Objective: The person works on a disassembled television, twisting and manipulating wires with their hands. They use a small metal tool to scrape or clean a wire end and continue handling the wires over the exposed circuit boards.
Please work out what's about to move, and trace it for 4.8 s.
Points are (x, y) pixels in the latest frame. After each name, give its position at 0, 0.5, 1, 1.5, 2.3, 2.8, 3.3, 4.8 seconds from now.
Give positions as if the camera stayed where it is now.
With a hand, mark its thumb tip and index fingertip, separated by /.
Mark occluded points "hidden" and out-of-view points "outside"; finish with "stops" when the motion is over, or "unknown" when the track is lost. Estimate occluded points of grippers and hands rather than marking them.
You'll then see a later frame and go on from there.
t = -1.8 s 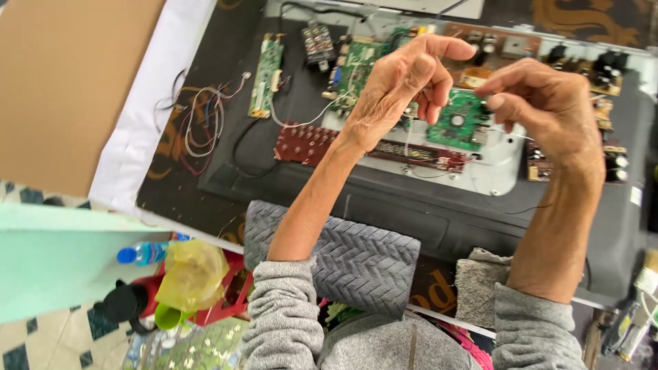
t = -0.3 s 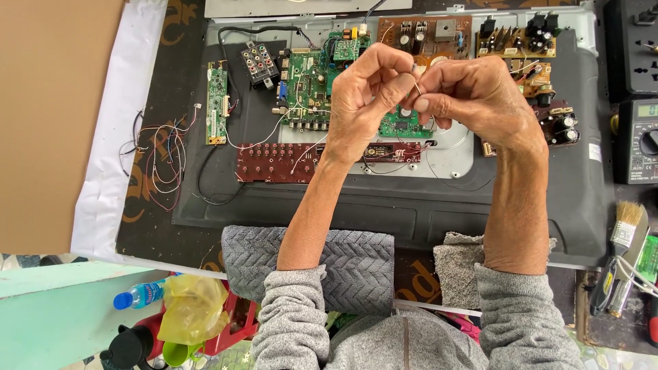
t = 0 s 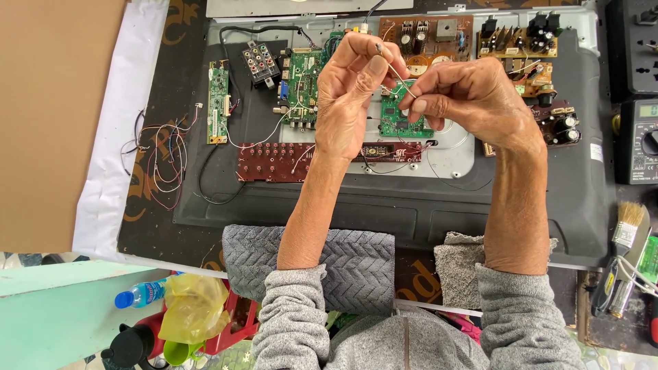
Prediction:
short white wire: (399, 78) (392, 82) (388, 80) (383, 85) (384, 88) (396, 86) (410, 77) (419, 80)
left hand: (383, 59)/(384, 63) (377, 57)/(379, 58) (372, 55)/(370, 50) (361, 48)/(361, 43) (362, 52)/(363, 49) (384, 75)/(387, 69) (413, 80)/(411, 78) (412, 85)/(416, 89)
right hand: (412, 108)/(408, 109) (413, 101)/(395, 106) (418, 95)/(395, 95) (407, 105)/(395, 102) (399, 107)/(392, 103) (405, 96)/(398, 93) (408, 89)/(413, 70) (425, 76)/(428, 77)

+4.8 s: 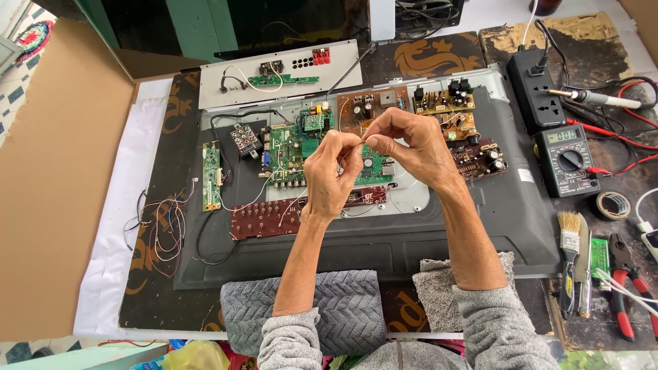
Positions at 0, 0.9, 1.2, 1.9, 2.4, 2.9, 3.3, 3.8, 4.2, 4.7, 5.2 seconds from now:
short white wire: (362, 142) (361, 143) (363, 139) (342, 141) (334, 135) (331, 134) (330, 136) (330, 137) (342, 142) (341, 148) (354, 138)
left hand: (359, 146)/(362, 148) (357, 146)/(360, 150) (354, 140)/(362, 140) (337, 135)/(333, 134) (313, 130)/(312, 131) (307, 129)/(308, 128) (309, 129)/(312, 127) (308, 130)/(312, 128) (313, 133)/(318, 128) (314, 135)/(323, 134) (351, 145)/(355, 144)
right hand: (365, 139)/(368, 139) (365, 139)/(368, 143) (368, 136)/(370, 135) (357, 148)/(360, 149) (364, 140)/(364, 127) (365, 135)/(367, 128) (364, 138)/(366, 136) (367, 141)/(367, 138) (374, 136)/(370, 138) (373, 138)/(369, 139) (364, 135)/(368, 126)

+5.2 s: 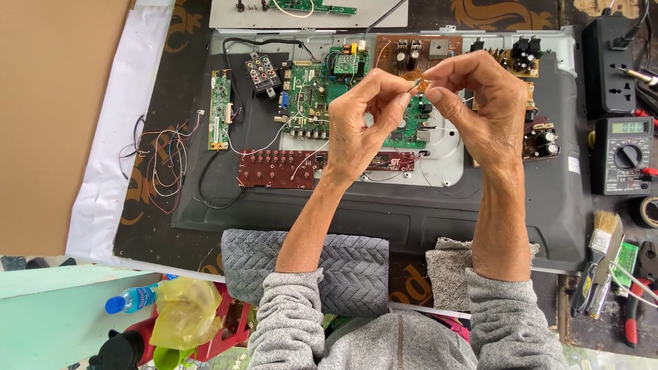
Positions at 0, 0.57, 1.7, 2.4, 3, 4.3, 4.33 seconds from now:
short white wire: (413, 87) (422, 100) (421, 98) (371, 96) (406, 91) (398, 106) (400, 106)
left hand: (408, 97)/(415, 97) (416, 105)/(420, 110) (406, 93)/(414, 95) (366, 83)/(363, 91) (394, 90)/(403, 90) (397, 89)/(395, 84) (396, 88)/(394, 84)
right hand: (427, 86)/(432, 75) (427, 95)/(431, 91) (425, 97)/(431, 98) (432, 109)/(432, 107) (438, 88)/(440, 101) (408, 139)/(407, 144) (406, 148)/(404, 154)

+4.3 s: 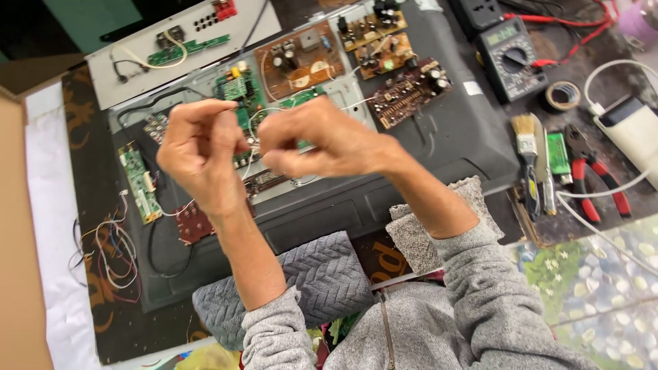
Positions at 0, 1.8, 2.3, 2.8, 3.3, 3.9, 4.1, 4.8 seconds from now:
short white wire: (247, 121) hidden hidden (224, 140) (255, 141) (283, 123) (255, 119) (237, 106)
right hand: (265, 158)/(269, 163) (608, 231)/(609, 236) (605, 223)/(605, 227) (537, 286)/(533, 291) (441, 212)/(442, 203) (357, 130)/(362, 126) (277, 64)/(313, 80) (238, 79)/(240, 80)

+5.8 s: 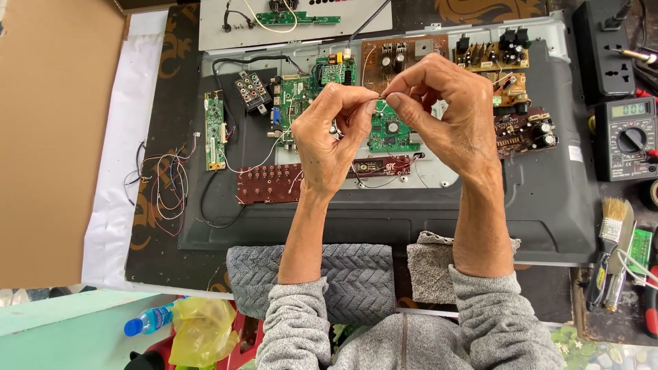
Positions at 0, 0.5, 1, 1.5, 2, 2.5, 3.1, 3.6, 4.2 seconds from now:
short white wire: (380, 99) (380, 100) (378, 98) (377, 100) (378, 105) (367, 96) stops
left hand: (371, 101)/(375, 103) (370, 104)/(377, 108) (365, 104)/(368, 104) (365, 108)/(373, 101) (365, 111)/(371, 111) (361, 104)/(363, 106) (366, 108)/(371, 104) (356, 103)/(359, 99) (367, 103)/(366, 101)
right hand: (385, 91)/(393, 100) (389, 91)/(390, 98) (386, 91)/(396, 97) (383, 95)/(391, 103) (381, 98)/(393, 102) (371, 93)/(376, 96) (388, 94)/(386, 102) (370, 94)/(377, 94) (392, 91)/(382, 95)

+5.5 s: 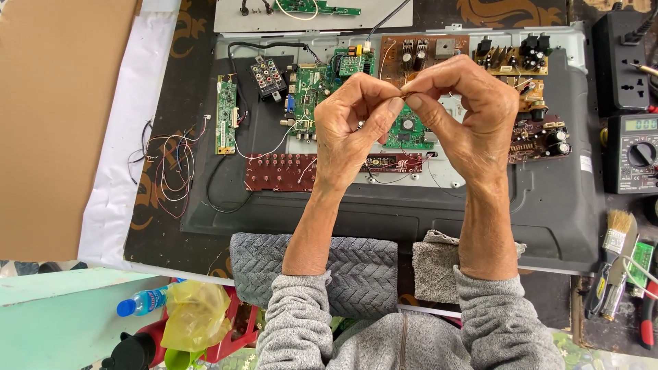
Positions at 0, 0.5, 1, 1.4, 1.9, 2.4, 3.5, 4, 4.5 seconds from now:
short white wire: (403, 95) (377, 99) (374, 98) (379, 99) (397, 89) (407, 88) (386, 99) (402, 86) (400, 89)
left hand: (399, 101)/(398, 103) (354, 83)/(358, 80) (329, 75)/(336, 74) (347, 83)/(349, 78) (387, 92)/(392, 88) (397, 91)/(401, 88) (395, 95)/(397, 102) (386, 86)/(394, 95) (386, 90)/(393, 100)
right hand: (404, 90)/(413, 89) (432, 81)/(424, 81) (386, 107)/(401, 99) (397, 89)/(411, 99) (410, 94)/(421, 77) (414, 83)/(420, 88) (412, 83)/(414, 88) (405, 75)/(409, 80) (409, 85)/(409, 89)

